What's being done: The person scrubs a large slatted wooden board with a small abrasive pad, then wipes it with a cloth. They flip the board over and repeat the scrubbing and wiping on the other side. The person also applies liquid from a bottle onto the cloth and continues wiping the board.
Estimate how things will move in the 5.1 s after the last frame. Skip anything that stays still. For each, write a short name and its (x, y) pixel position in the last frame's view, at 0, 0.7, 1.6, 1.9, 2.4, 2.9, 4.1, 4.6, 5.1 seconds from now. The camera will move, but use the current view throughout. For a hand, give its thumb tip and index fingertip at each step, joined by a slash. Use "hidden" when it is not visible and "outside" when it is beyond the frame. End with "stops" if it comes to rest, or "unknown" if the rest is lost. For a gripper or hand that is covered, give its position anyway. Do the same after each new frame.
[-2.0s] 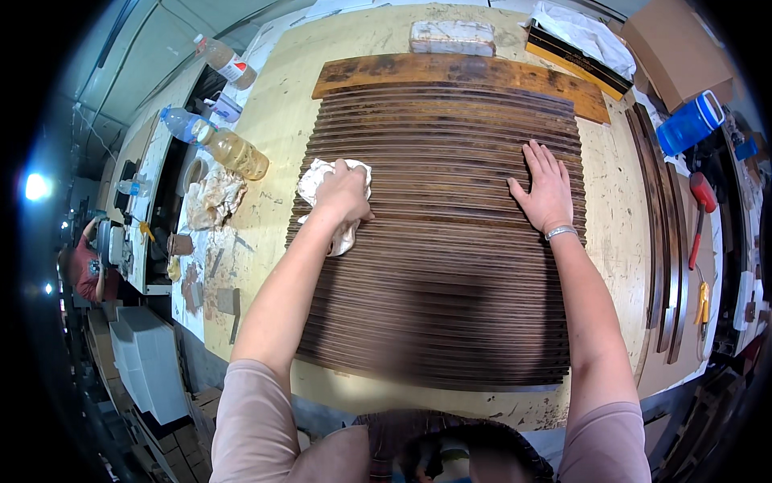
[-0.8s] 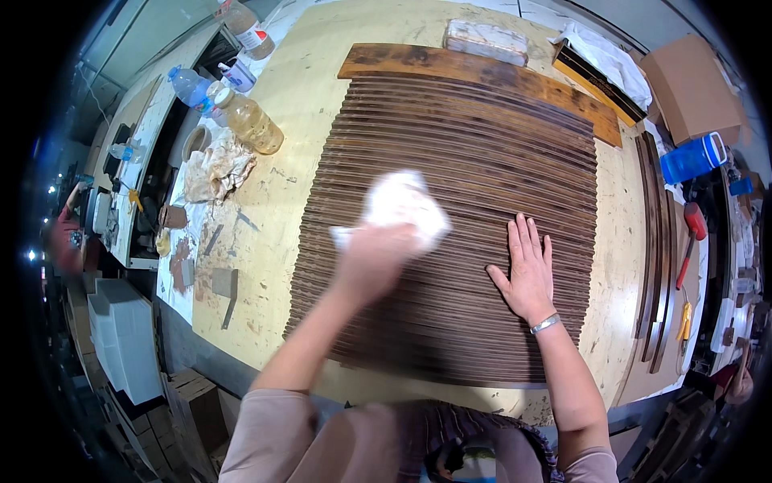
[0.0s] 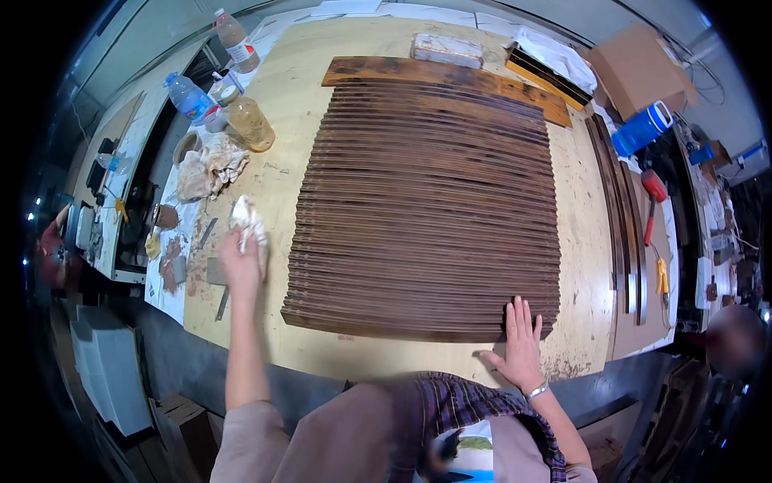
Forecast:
crumpled white cloth: (247, 225) (487, 248) (568, 221) (456, 208) (463, 178) (468, 137) (565, 130) (484, 224) (496, 224)
left hand: (257, 240)/(251, 228) (408, 334)/(410, 271) (397, 339)/(400, 278) (395, 342)/(396, 281) (394, 348)/(388, 290) (395, 353)/(387, 298) unknown
right hand: (482, 353)/(511, 301) (455, 279)/(468, 251) (563, 230)/(563, 226) (486, 219)/(481, 214) (486, 176)/(482, 169) (497, 137)/(486, 131) (569, 139)/(569, 137) (504, 262)/(494, 225) (499, 312)/(489, 282)

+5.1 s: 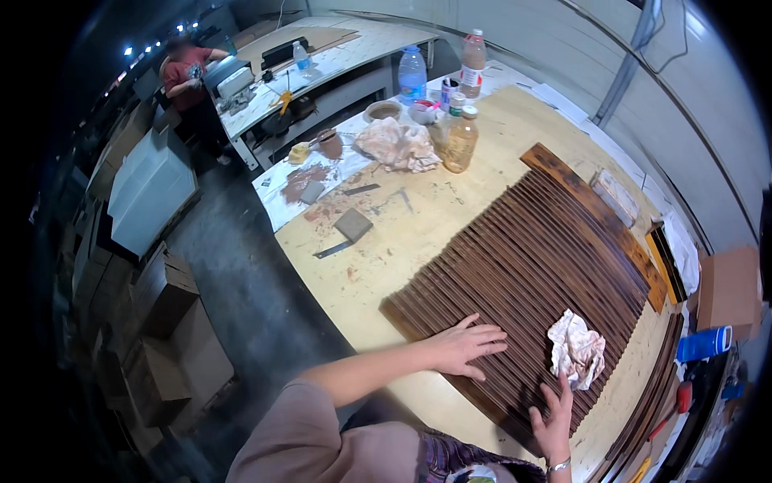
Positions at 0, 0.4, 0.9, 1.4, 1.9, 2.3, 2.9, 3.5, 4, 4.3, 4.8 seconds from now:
crumpled white cloth: (577, 349) (577, 349) (577, 349) (577, 349) (559, 237) (540, 221) (548, 221) (552, 222) (555, 222) (555, 219) (600, 308)
small gray abrasive pad: (311, 192) (313, 191) (397, 195) (588, 329) (628, 266) (621, 251) (657, 300) (657, 295) (584, 213) (659, 305) (611, 258)
left hand: (471, 374)/(501, 339) (314, 198)/(309, 189) (377, 198)/(382, 202) (568, 325)/(570, 328) (547, 240)/(557, 234) (532, 227)/(540, 210) (535, 225)/(545, 209) (538, 227)/(545, 210) (537, 228)/(545, 210) (540, 230)/(548, 211) (590, 246)/(596, 256)
right hand: (533, 413)/(545, 387) (513, 421)/(520, 403) (508, 357)/(509, 340) (597, 338)/(592, 318) (621, 272)/(631, 265) (618, 261)/(624, 257) (654, 305)/(659, 298) (654, 299)/(658, 289) (583, 227)/(586, 219) (655, 308)/(659, 305) (615, 266)/(615, 248)

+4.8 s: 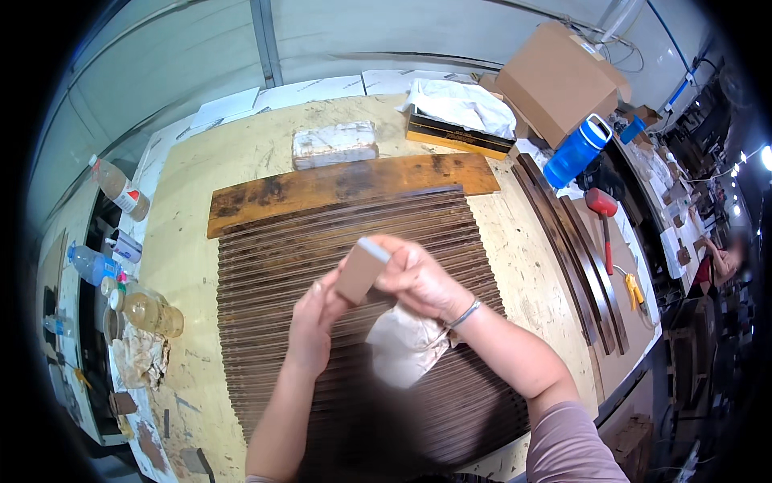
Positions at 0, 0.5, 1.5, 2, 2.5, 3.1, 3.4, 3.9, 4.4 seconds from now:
crumpled white cloth: (408, 343) (413, 335) (429, 330) (432, 331) (431, 331) (425, 329) (432, 331) (424, 331) (418, 334)
small gray abrasive pad: (362, 269) (320, 245) (462, 196) (461, 202) (461, 199) (442, 204) (472, 192) (352, 214) (333, 232)
left hand: (325, 285)/(349, 273) (325, 261)/(317, 239) (452, 210)/(456, 193) (455, 216)/(453, 198) (456, 212)/(456, 192) (426, 214)/(440, 200) (457, 203)/(472, 190) (338, 227)/(349, 207) (335, 250)/(319, 227)
right hand: (373, 279)/(356, 247) (412, 343)/(395, 310) (405, 343)/(397, 315) (405, 344)/(399, 317) (404, 345)/(397, 318) (401, 343)/(396, 314) (402, 345)/(395, 313) (402, 343)/(396, 312) (411, 341)/(401, 312)

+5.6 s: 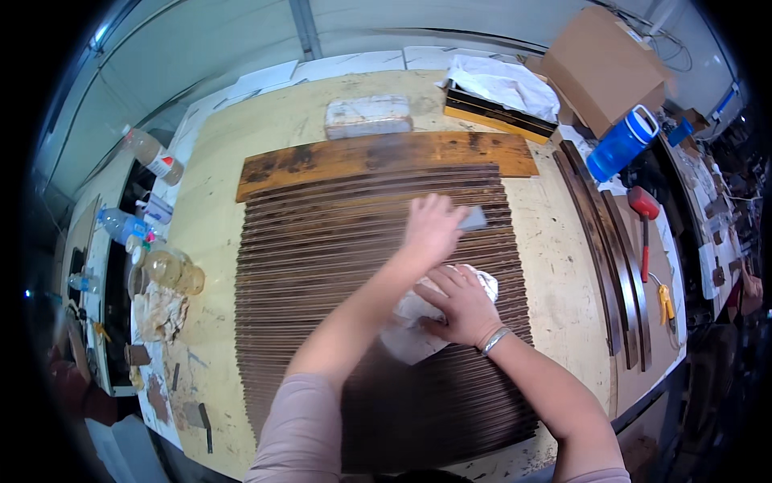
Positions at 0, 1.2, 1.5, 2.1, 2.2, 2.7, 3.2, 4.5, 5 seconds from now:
crumpled white cloth: (434, 314) (433, 312) (434, 311) (435, 312) (436, 309) (442, 302) (367, 317) (285, 248) (440, 208)
small gray abrasive pad: (472, 219) (223, 250) (301, 244) (329, 240) (270, 252) (161, 396) (166, 407) stops
left hand: (456, 232)/(464, 212) (236, 259)/(228, 244) (297, 254)/(295, 235) (332, 253)/(323, 233) (277, 264)/(266, 246) (176, 395)/(167, 397) (258, 387)/(234, 358) (257, 269)/(275, 249) (441, 217)/(441, 193)
right hand: (425, 323)/(417, 288) (431, 316)/(422, 285) (430, 316)/(423, 286) (430, 314)/(423, 284) (431, 314)/(423, 282) (447, 304)/(434, 275) (378, 313)/(376, 297) (475, 267)/(495, 232) (470, 271)/(490, 234)

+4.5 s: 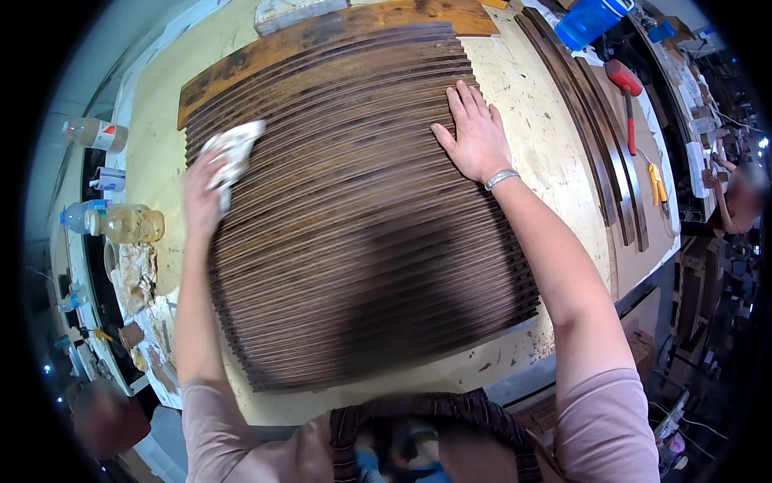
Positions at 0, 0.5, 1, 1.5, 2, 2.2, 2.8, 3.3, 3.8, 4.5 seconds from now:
crumpled white cloth: (232, 157) (388, 71) (180, 137) (295, 72) (229, 95) (158, 147) (166, 166) (304, 81) (283, 113) (317, 190)
left hand: (209, 189)/(222, 161) (390, 79)/(386, 57) (181, 148)/(173, 136) (282, 85)/(283, 71) (215, 117)/(217, 99) (170, 150)/(167, 137) (171, 156)/(166, 146) (322, 93)/(313, 69) (281, 135)/(283, 112) (296, 220)/(299, 193)
right hand: (438, 126)/(455, 88) (432, 131)/(450, 90) (427, 81)/(441, 50) (410, 50)/(422, 29) (412, 47)/(422, 28) (410, 49)/(421, 30) (425, 41)/(446, 25) (428, 39)/(441, 26) (419, 59)/(427, 32) (460, 354)/(452, 290)

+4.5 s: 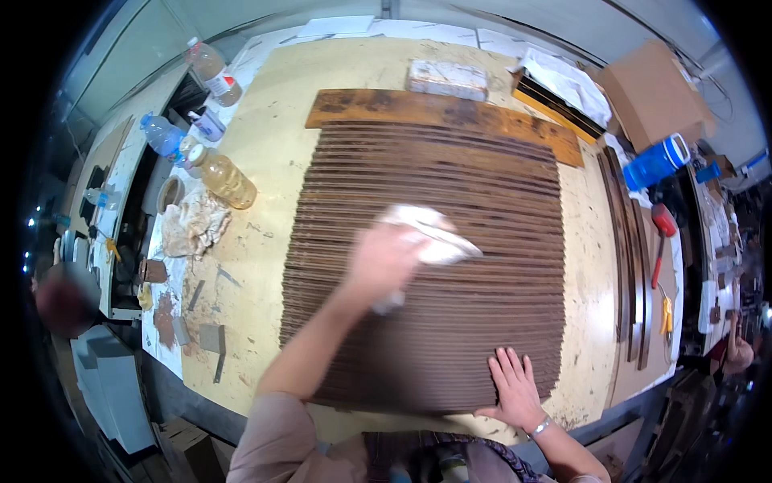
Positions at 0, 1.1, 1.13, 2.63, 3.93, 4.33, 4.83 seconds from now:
crumpled white cloth: (422, 242) (348, 313) (348, 324) (273, 266) (494, 337) (466, 341) (393, 347)
left hand: (393, 257)/(407, 237) (335, 311)/(335, 289) (334, 319)/(332, 296) (266, 278)/(262, 266) (502, 379)/(512, 366) (484, 369)/(495, 356) (397, 369)/(408, 353)
right hand: (476, 415)/(490, 360) (611, 267)/(621, 256) (612, 261)/(621, 251) (535, 256)/(557, 231) (519, 390)/(554, 334) (517, 394)/(554, 342) (519, 389)/(554, 341)

